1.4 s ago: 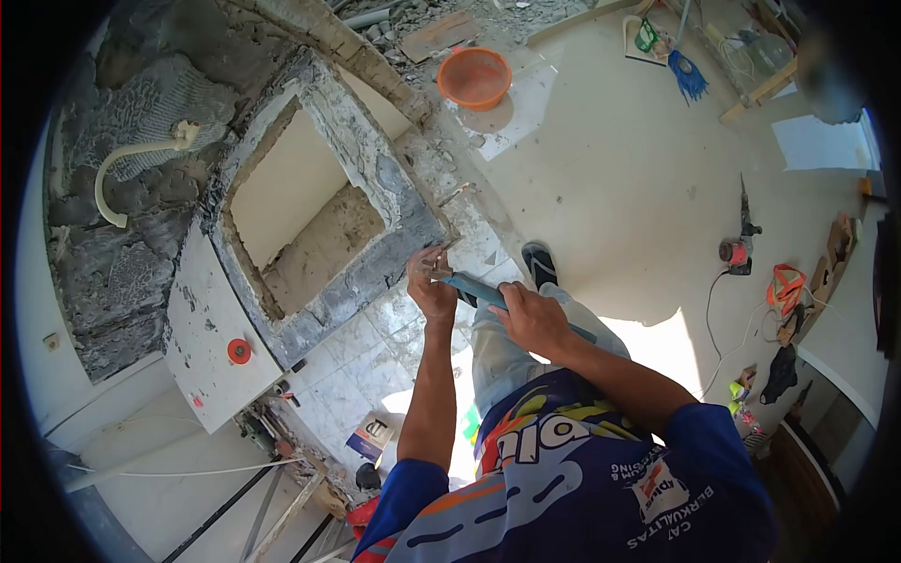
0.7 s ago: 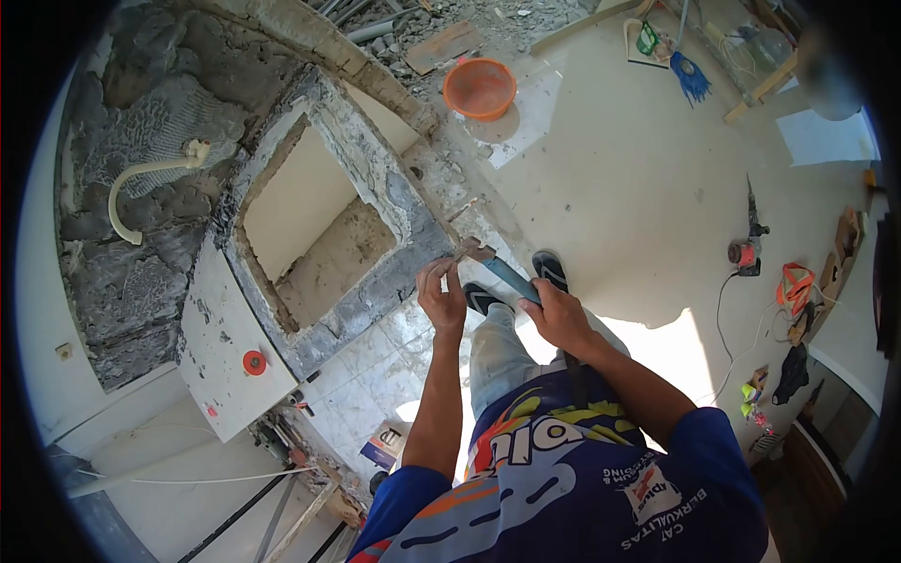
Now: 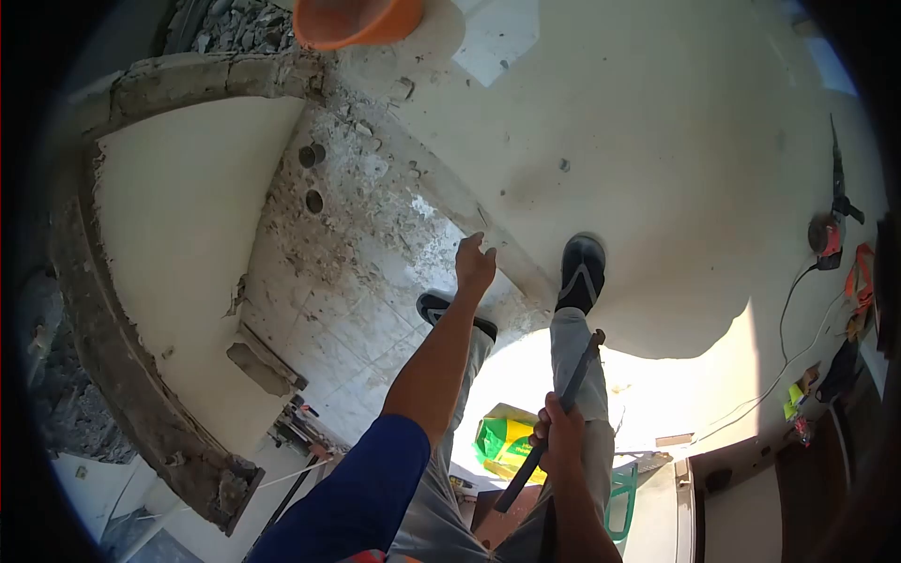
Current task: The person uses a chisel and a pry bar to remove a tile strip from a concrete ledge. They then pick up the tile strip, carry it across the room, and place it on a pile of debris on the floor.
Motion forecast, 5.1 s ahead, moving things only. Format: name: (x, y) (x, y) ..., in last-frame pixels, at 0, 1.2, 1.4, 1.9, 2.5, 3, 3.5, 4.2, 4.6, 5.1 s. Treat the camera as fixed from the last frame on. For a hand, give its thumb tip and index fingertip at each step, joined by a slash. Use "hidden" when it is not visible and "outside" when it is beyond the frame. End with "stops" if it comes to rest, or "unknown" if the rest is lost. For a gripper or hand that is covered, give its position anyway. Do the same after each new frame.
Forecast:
blue steel pry bar: (555, 418) (539, 443) (477, 534) outside (221, 550) (229, 550) (238, 547) (232, 541) (237, 536) (229, 542)
small metal nail: hidden hidden (347, 531) (211, 505) (218, 499) (219, 501) (221, 501) hidden hidden (223, 502)
left hand: (492, 252)/(478, 237) (450, 443)/(446, 429) (348, 532)/(348, 524) (215, 510)/(212, 506) (221, 502)/(218, 499) stops
right hand: (552, 393)/(554, 402) (550, 414)/(545, 429) (491, 519)/(487, 522) outside (229, 562)/(233, 557) (238, 562)/(244, 557) (244, 559)/(254, 555) (237, 553)/(250, 550) (242, 548)/(256, 546) (236, 555)/(250, 551)

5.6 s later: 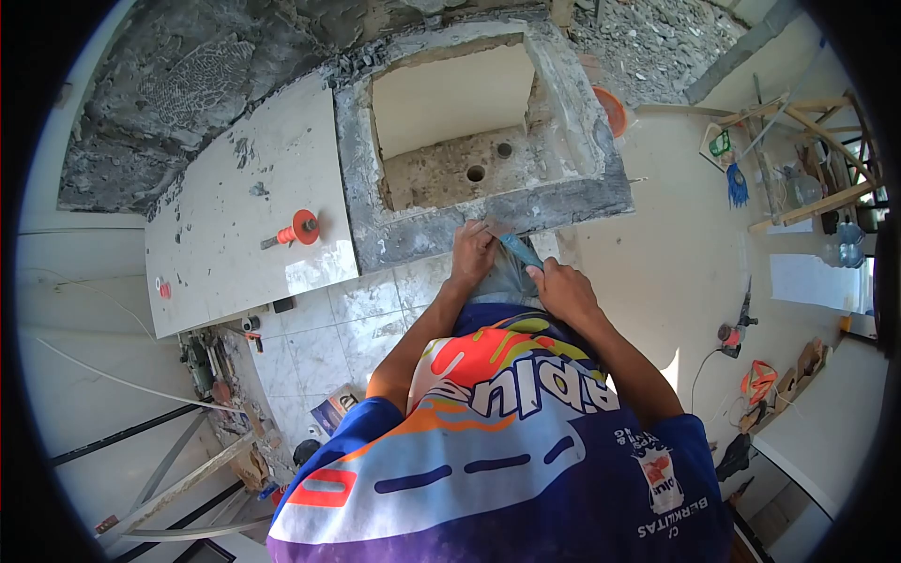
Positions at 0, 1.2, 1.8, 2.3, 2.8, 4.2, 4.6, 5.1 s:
blue steel pry bar: (528, 258) (579, 227) (613, 248) (538, 216) (413, 248) (471, 222) (418, 243) (394, 262)
small metal nail: hidden (504, 237) (455, 240) (397, 263) (385, 266) hidden (367, 268) (371, 270)
left hand: (501, 236)/(501, 230) (503, 243)/(503, 235) (459, 241)/(456, 237) (401, 261)/(398, 260) (390, 264)/(387, 263) (408, 258)/(404, 246) (370, 267)/(365, 263) (376, 268)/(372, 269)
right hand: (533, 267)/(551, 274) (561, 237)/(586, 248) (628, 213)/(621, 226) (525, 225)/(541, 229) (424, 264)/(425, 242) (478, 242)/(487, 237) (431, 259)/(441, 248) (410, 277)/(419, 260)

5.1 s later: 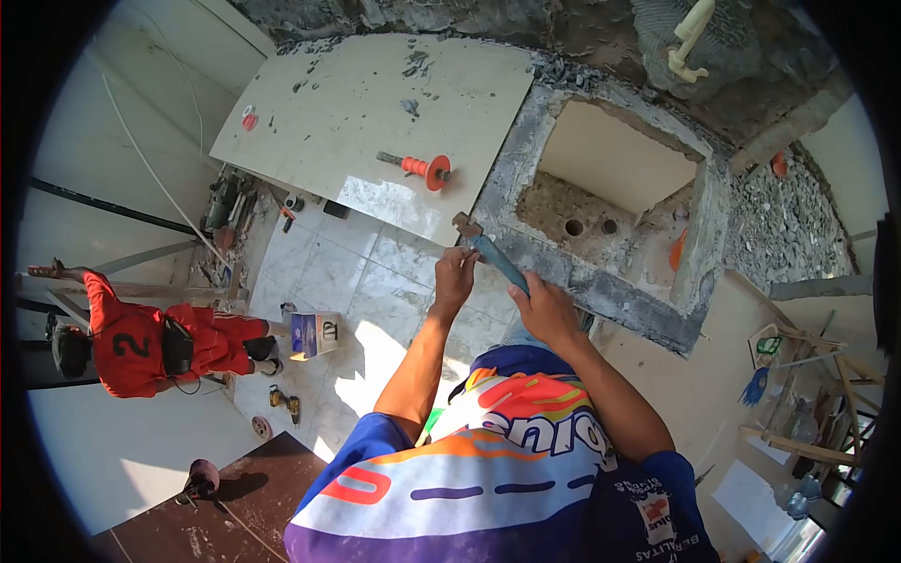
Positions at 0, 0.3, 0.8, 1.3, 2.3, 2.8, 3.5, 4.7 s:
blue steel pry bar: (507, 267) (504, 270) (523, 262) (555, 273) (498, 274) (493, 273) (498, 272) (507, 269)
left hand: (475, 255)/(472, 254) (476, 257)/(473, 255) (481, 258)/(480, 252) (487, 255)/(486, 241) (468, 258)/(469, 250) stops
right hand: (513, 290)/(525, 280) (512, 295)/(525, 290) (528, 286)/(537, 284) (556, 292)/(564, 299) (506, 291)/(519, 287) (502, 289)/(518, 295) (505, 290)/(521, 291) (501, 289)/(520, 286)

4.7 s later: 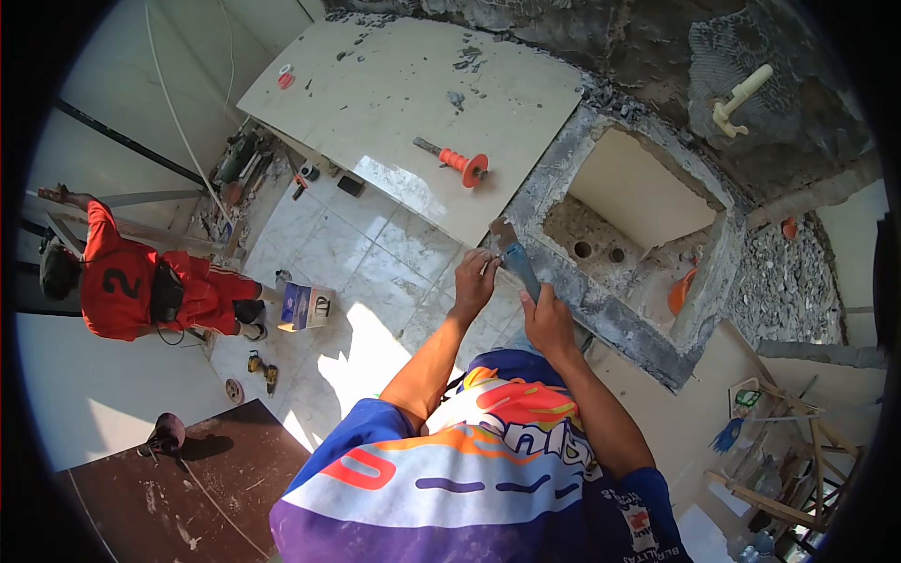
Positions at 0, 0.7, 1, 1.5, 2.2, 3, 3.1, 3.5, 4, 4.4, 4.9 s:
blue steel pry bar: (529, 279) (530, 281) (531, 282) (524, 284) (532, 282) (534, 279) (523, 283) (528, 283) (537, 282) (543, 283) (624, 320)
left hand: (497, 262)/(494, 257) (496, 261)/(494, 256) (496, 260)/(493, 256) (496, 261)/(493, 256) (496, 261)/(494, 257) (497, 262)/(494, 262) (497, 262)/(494, 263) (497, 258)/(494, 259) (497, 261)/(494, 261) (499, 260)/(494, 261) (477, 272)/(482, 282)
right hand: (521, 297)/(538, 298) (525, 302)/(541, 301) (525, 304)/(543, 303) (525, 305)/(542, 303) (527, 303)/(544, 303) (523, 302)/(541, 300) (524, 307)/(542, 304) (529, 303)/(546, 300) (529, 305)/(546, 305) (538, 303)/(554, 306) (605, 318)/(618, 307)

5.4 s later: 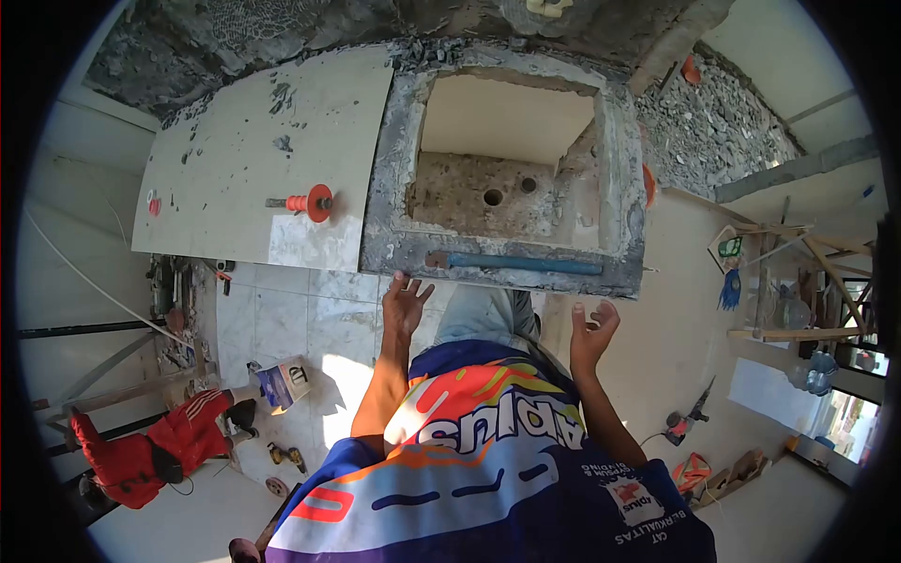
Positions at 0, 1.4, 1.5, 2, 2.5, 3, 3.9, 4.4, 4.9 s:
long beige tile strip: (498, 286) (547, 326) (579, 305) (755, 164) (793, 181) (801, 141) (759, 107) (746, 98) (724, 43)
left hand: (401, 274)/(406, 270) (419, 310)/(425, 283) (447, 277)/(451, 241) (790, 161)/(756, 103) (838, 202)/(822, 154) (835, 143)/(830, 120) (807, 56)/(789, 33) (751, 80)/(747, 84) (727, 36)/(721, 30)
right hand: (582, 304)/(598, 307) (654, 342)/(641, 321) (689, 332)/(671, 305) (750, 282)/(750, 275) (788, 231)/(790, 225) (796, 189)/(795, 168) (756, 109)/(749, 108) (745, 99)/(739, 101) (726, 83)/(725, 94)

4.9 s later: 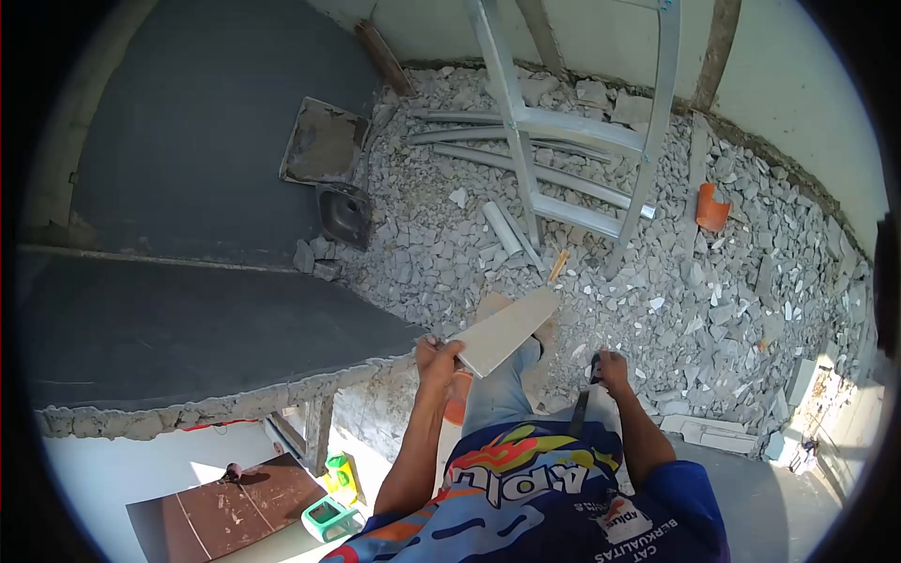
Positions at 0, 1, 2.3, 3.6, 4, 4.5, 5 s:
long beige tile strip: (504, 332) (296, 174) (306, 152) (304, 147) hidden hidden hidden
left hand: (460, 345)/(438, 339) (275, 176)/(268, 178) (300, 155)/(302, 162) (299, 149)/(304, 158) (375, 124)/(372, 127) (420, 175)/(413, 171) (550, 302)/(548, 298)
right hand: (604, 346)/(599, 359) (471, 197)/(478, 203) (358, 101)/(365, 107) (352, 147)/(358, 154) (344, 258)/(344, 265) (372, 292)/(373, 293) (411, 379)/(411, 374)

